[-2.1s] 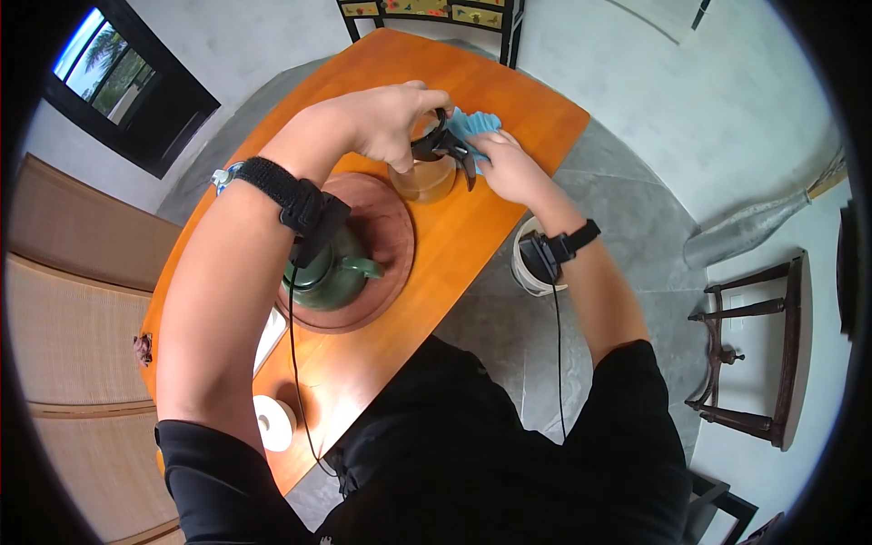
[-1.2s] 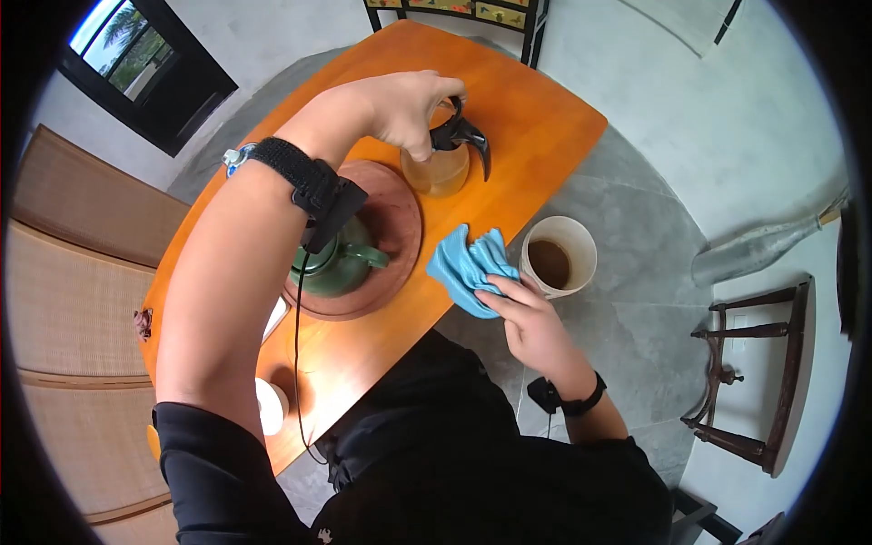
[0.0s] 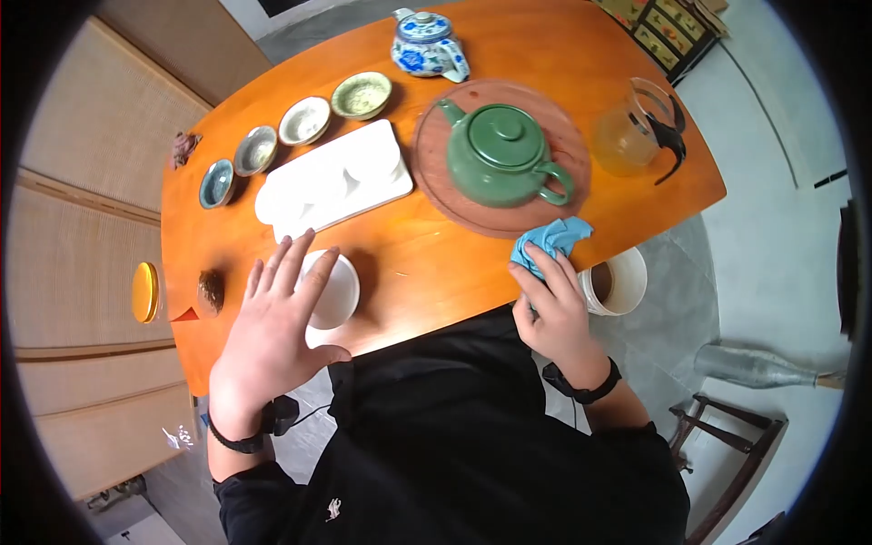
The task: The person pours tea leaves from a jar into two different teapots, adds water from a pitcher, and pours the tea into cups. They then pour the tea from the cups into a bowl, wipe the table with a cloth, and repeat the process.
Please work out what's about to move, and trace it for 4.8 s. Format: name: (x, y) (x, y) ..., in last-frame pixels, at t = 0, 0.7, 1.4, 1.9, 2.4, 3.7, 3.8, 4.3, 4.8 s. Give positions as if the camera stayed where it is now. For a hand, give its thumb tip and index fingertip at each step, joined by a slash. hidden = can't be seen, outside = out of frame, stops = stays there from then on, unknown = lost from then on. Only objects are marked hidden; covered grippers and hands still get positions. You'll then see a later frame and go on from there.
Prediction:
blue cloth: (548, 243) (420, 253) (279, 286) (379, 278) (373, 279) (434, 247) (438, 245) (438, 260) (435, 272)
white lidded gaiwan: (328, 289) (319, 298) (229, 368) (270, 340) (294, 311) (320, 304) (320, 303) (310, 305) (310, 305)
left hand: (330, 359)/(333, 253) (313, 330)/(325, 261) (232, 406)/(222, 330) (264, 380)/(270, 307) (287, 346)/(299, 275) (320, 344)/(332, 268) (327, 351)/(331, 265) (333, 237)/(364, 141) (367, 190)/(399, 142)
right hand: (532, 290)/(518, 266) (419, 312)/(408, 273) (295, 337)/(274, 316) (419, 310)/(394, 289) (382, 332)/(368, 280) (464, 251)/(437, 219) (467, 247)/(439, 217) (467, 296)/(445, 275) (465, 295)/(451, 269)

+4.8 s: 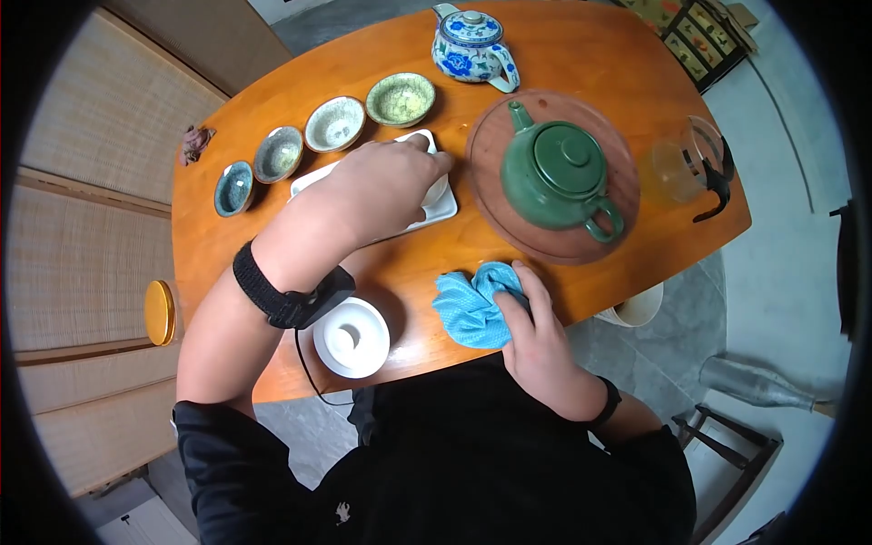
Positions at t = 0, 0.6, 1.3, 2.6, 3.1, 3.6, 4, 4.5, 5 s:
blue cloth: (477, 305) (503, 253) (478, 190) (458, 168) (416, 158) (375, 209) (410, 189) (404, 175) (383, 175)
small white teacup: (428, 180) (434, 262) (448, 312) (456, 306) stops
small white teacup: (355, 197) (355, 197) (355, 197) (355, 197) (348, 194) (256, 297) (280, 322) stops
small white teacup: (304, 218) (304, 218) (304, 218) (304, 218) (304, 218) (304, 218) (304, 218) (304, 218) (280, 232)
left hand: (410, 217)/(446, 165) (397, 291)/(435, 234) (425, 334)/(457, 295) (342, 255)/(360, 176) (317, 226)/(349, 167) (249, 335)/(254, 269) (280, 347)/(279, 300) (293, 353)/(289, 299) (295, 251)/(323, 188)
right hand: (505, 328)/(495, 304) (535, 271)/(520, 235) (502, 201)/(476, 176) (475, 170)/(436, 143) (433, 175)/(409, 158) (412, 210)/(386, 223) (438, 195)/(413, 199) (431, 188)/(402, 184) (396, 185)/(379, 174)

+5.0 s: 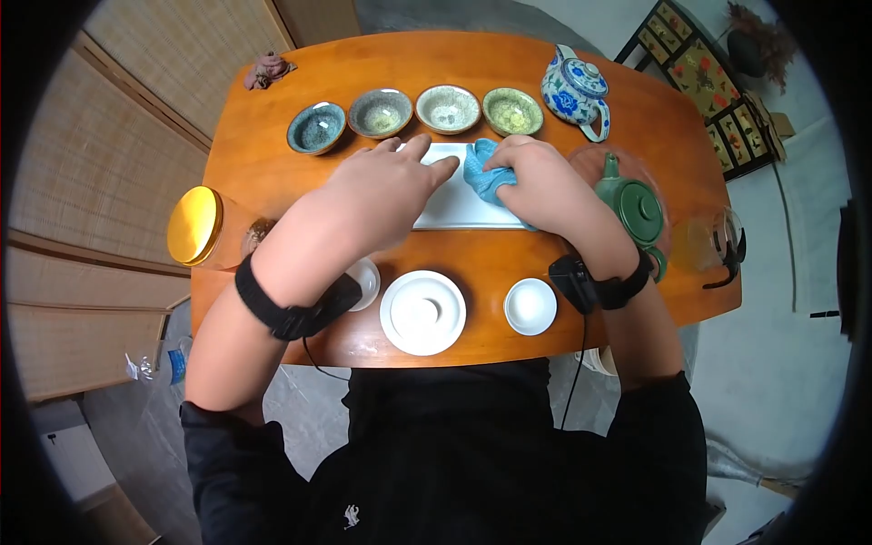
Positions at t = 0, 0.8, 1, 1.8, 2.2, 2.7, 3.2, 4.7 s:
blue cloth: (488, 172) (411, 189) (428, 196) (607, 279) (597, 293) (583, 302) (588, 291) (588, 291)
small white teacup: (530, 305) (530, 305) (530, 305) (530, 305) (530, 305) (530, 305) (526, 307) (510, 175)
small white teacup: (357, 285) (357, 285) (357, 285) (357, 285) (357, 285) (357, 285) (358, 283) (467, 176)
small white teacup: (387, 185) (345, 192) (357, 190) (408, 180) stops
left hand: (392, 210)/(444, 162) (318, 220)/(355, 160) (333, 215)/(370, 157) (403, 206)/(418, 160) (406, 215)/(431, 138) (346, 317)/(354, 219) (352, 313)/(376, 258) (456, 204)/(475, 151)
right hand: (508, 185)/(490, 170) (451, 213)/(410, 212) (474, 216)/(444, 217) (627, 305)/(601, 284) (591, 324)/(582, 307) (566, 350)/(562, 305) (534, 332)/(515, 276) (508, 202)/(506, 150)

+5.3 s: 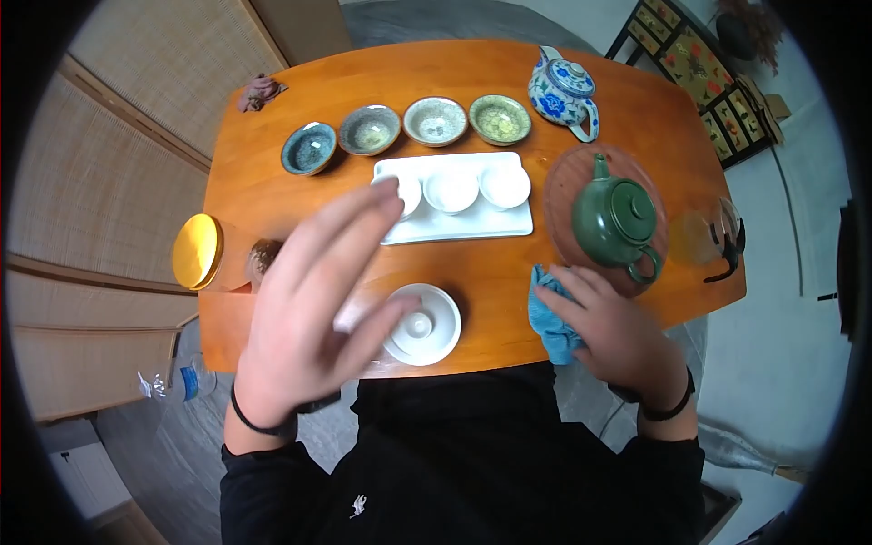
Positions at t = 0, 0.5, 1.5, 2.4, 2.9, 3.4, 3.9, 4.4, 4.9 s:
blue cloth: (553, 316) (538, 319) (328, 44) (300, 111) (311, 186) (343, 102) (368, 84) (376, 78) (375, 65)
dark teal glazed bowl: (309, 149) (309, 149) (315, 144) (225, 128) (223, 119) (253, 122) (297, 137) (299, 143) (283, 134)
left hand: (412, 302)/(397, 196) (236, 472)/(150, 383) (308, 184)/(318, 112) (205, 160)/(221, 108) (207, 151)/(219, 99) (237, 156)/(253, 109) (280, 173)/(303, 126) (282, 184)/(304, 135) (327, 153)/(360, 94)
right hand: (579, 343)/(544, 290) (563, 322)/(542, 300) (337, 35)/(324, 29) (316, 105)/(306, 107) (299, 185)/(302, 184) (359, 96)/(348, 100) (401, 80)/(384, 76) (402, 71)/(393, 73) (381, 60)/(390, 62)

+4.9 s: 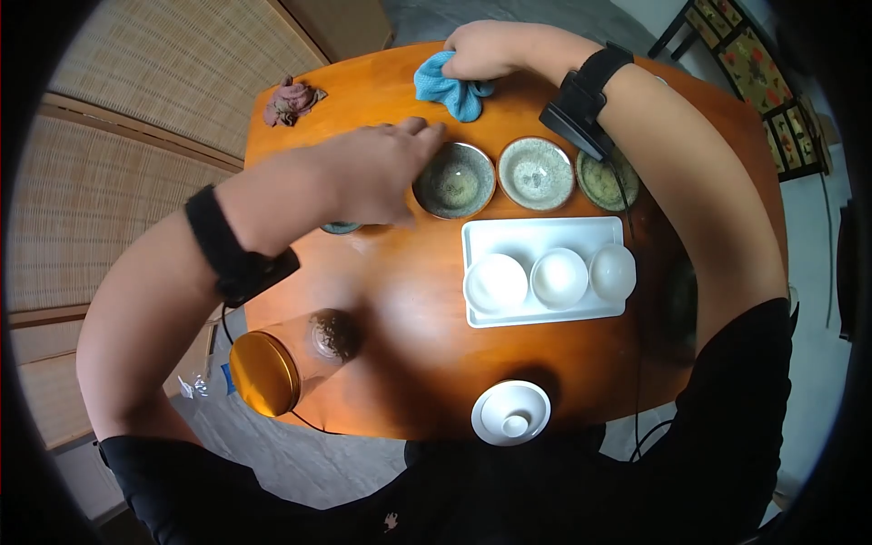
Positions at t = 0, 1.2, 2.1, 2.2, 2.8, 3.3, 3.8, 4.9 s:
blue cloth: (451, 86) (445, 204) (483, 56) (494, 61) (515, 76) (520, 75) (520, 84) (511, 140)
gray glazed bowl: (454, 180) (316, 164) (435, 170) (433, 169) (428, 175) hidden hidden (441, 177)
pale crackle-glazed bowl: (535, 173) (535, 173) (535, 173) (535, 173) (535, 173) (535, 173) (535, 179) (487, 115)
left hand: (398, 222)/(433, 129) (285, 205)/(309, 105) (411, 212)/(427, 139) (412, 212)/(425, 140) (413, 219)/(425, 143) (482, 188)/(539, 124) (500, 197)/(555, 144) (384, 152)/(494, 57)
right hand: (453, 72)/(461, 70) (447, 213)/(427, 194) (464, 37)/(467, 45) (471, 31)/(466, 38) (520, 69)/(509, 58) (521, 62)/(520, 55) (530, 72)/(519, 61) (520, 118)/(492, 110)

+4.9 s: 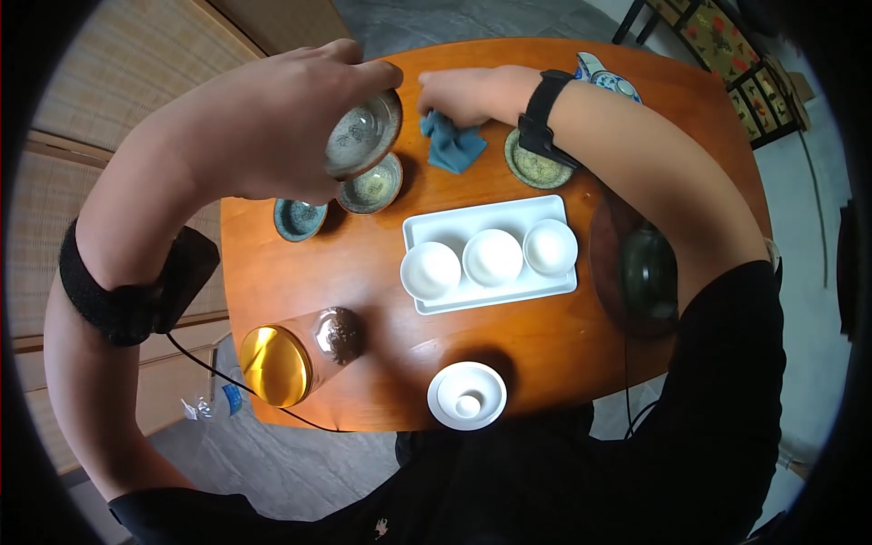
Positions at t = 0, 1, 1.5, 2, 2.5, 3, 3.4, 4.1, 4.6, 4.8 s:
blue cloth: (452, 142) (474, 22) (493, 30) (513, 32) (534, 43) (543, 97) (526, 174) (524, 172) (634, 47) (665, 46)
pale crackle-glazed bowl: (360, 134) (453, 137) (455, 156) (449, 169) stops
yellow-green glazed bowl: (538, 162) (538, 162) (538, 162) (538, 162) (544, 167) (526, 128) (473, 113) (468, 108) (530, 158) (528, 158)
left hand: (311, 172)/(387, 79) (420, 172)/(453, 111) (431, 194)/(448, 132) (491, 166)/(545, 123) (508, 183)/(566, 147) (465, 149)/(546, 93) (405, 143)/(493, 69) (415, 143)/(490, 67) (495, 179)/(537, 132) (495, 178)/(533, 135)
right hand: (458, 121)/(432, 117) (482, 12)/(477, 5) (501, 19)/(496, 8) (520, 20)/(516, 10) (543, 36)/(537, 23) (527, 93)/(512, 79) (550, 182)/(510, 172) (539, 151)/(510, 151) (661, 59)/(644, 40) (691, 59)/(676, 39)

